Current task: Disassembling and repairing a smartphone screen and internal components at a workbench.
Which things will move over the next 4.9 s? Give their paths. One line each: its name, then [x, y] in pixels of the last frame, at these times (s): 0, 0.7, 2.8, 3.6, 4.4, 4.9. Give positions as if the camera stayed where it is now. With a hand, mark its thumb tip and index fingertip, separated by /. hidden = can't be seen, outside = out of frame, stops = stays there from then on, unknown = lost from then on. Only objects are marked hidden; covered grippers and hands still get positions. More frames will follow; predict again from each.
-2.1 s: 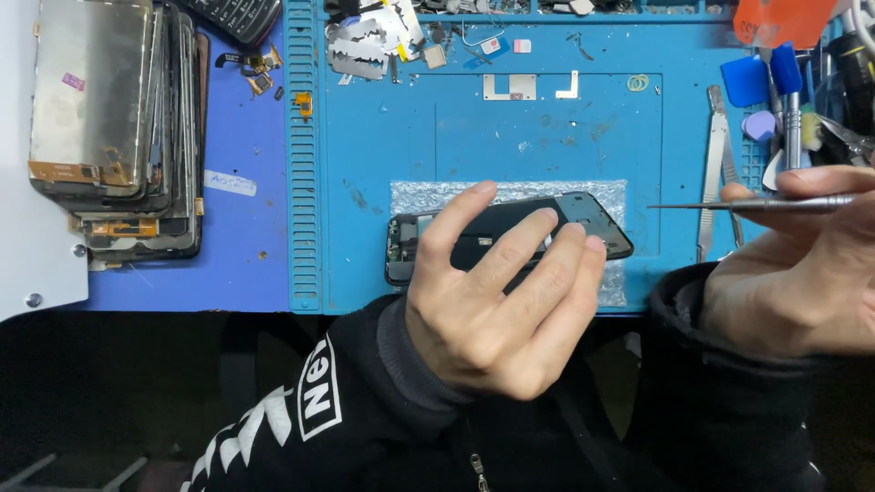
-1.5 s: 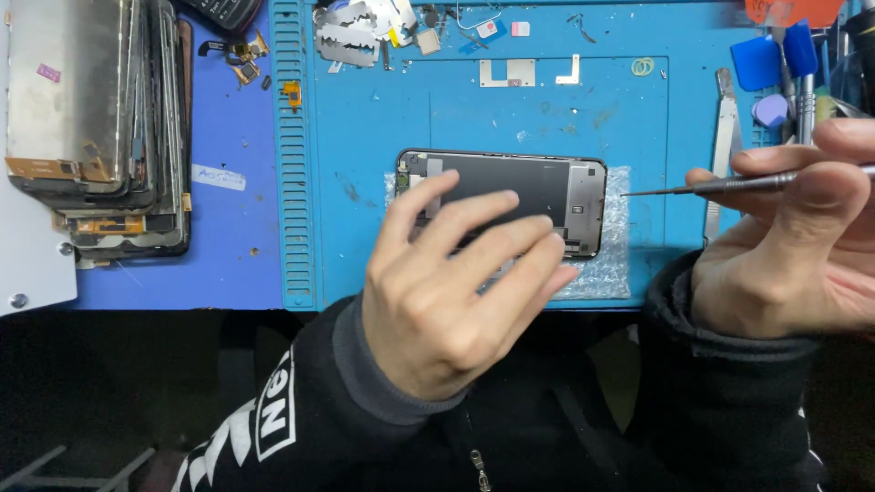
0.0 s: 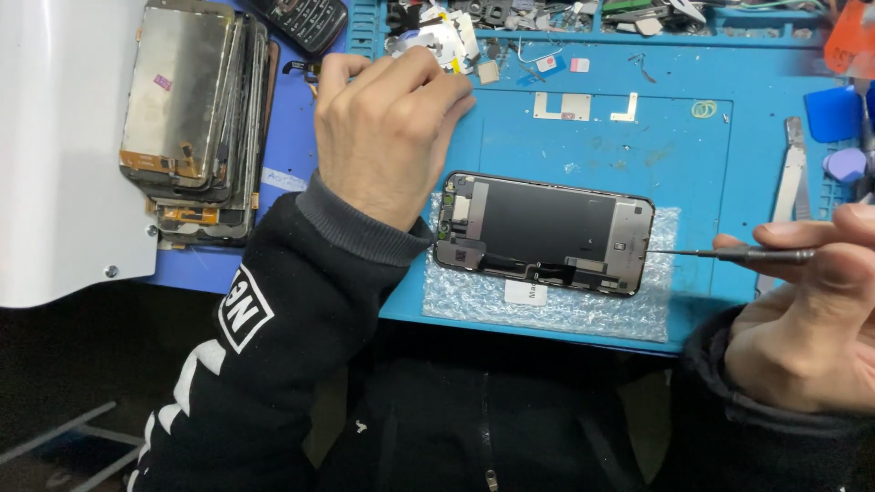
phone screen assembly with flex cables: [544, 234] [544, 234] [544, 234] [529, 251] [526, 255] [519, 257]
left hand: [463, 105]/[456, 100] [450, 93]/[451, 86] [510, 326]/[507, 262] [511, 327]/[522, 315] [492, 345]/[509, 337] [488, 340]/[492, 337]
right hand: [843, 275]/[828, 242] [823, 274]/[821, 231] [784, 334]/[787, 313] [614, 354]/[590, 300] [601, 347]/[570, 321] [583, 314]/[563, 280]

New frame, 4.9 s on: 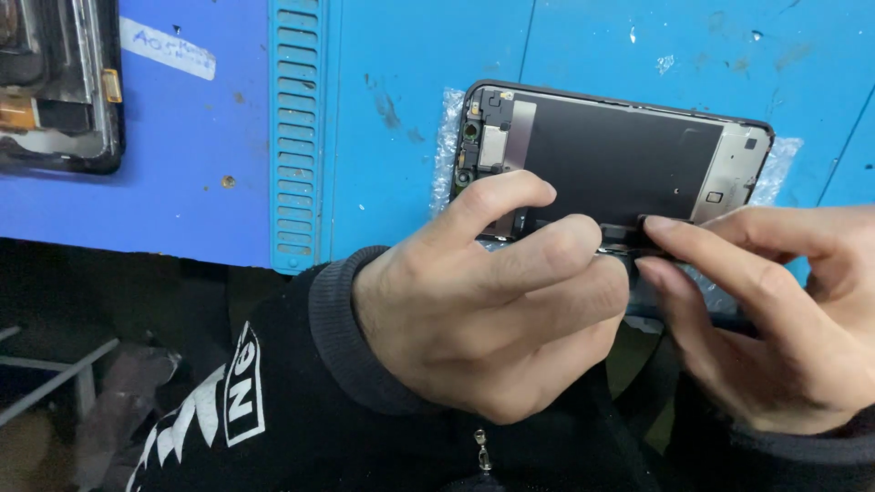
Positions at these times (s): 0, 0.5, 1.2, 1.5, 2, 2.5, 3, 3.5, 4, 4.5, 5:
phone screen assembly with flex cables: [610, 178] [609, 175] [606, 172] [606, 173] [607, 172] [603, 172] [619, 168] [698, 165] [722, 173] [728, 177] [694, 187]
left hand: [549, 308]/[552, 302] [558, 302]/[559, 304] [557, 291]/[572, 280] [559, 293]/[573, 287] [565, 290]/[576, 282] [566, 291]/[575, 286] [567, 287]/[588, 282] [700, 328]/[720, 284] [724, 246]/[744, 215] [706, 216]/[753, 204] [663, 227]/[722, 205]
right hand: [670, 260]/[663, 213] [661, 277]/[667, 254] [677, 245]/[701, 228] [651, 263]/[662, 231] [670, 234]/[684, 241] [673, 223]/[682, 225] [691, 229]/[701, 218] [669, 310]/[677, 262] [663, 325]/[670, 282] [664, 311]/[683, 281] [678, 310]/[676, 282]

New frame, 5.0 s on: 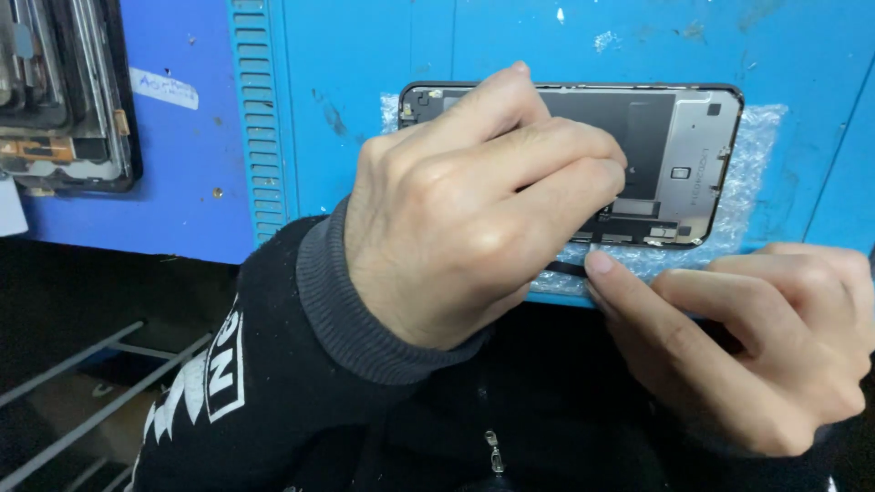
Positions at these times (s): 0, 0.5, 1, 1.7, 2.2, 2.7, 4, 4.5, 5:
phone screen assembly with flex cables: [567, 164] [555, 164] [556, 165] [542, 162] [545, 169] stops
left hand: [552, 205]/[593, 179] [532, 192]/[548, 191] [528, 215]/[554, 198] [540, 210]/[559, 170] [431, 181]/[446, 149] [363, 149]/[374, 118] [487, 472]/outside [471, 385]/[504, 412] [452, 250]/[484, 220]
right hand: [619, 294]/[598, 262] [608, 289]/[601, 262] [635, 277]/[615, 259] [595, 296]/[596, 275] [595, 299]/[609, 272] [609, 285]/[602, 265] [630, 271]/[621, 261] [642, 279]/[625, 264] [737, 252]/[744, 228]

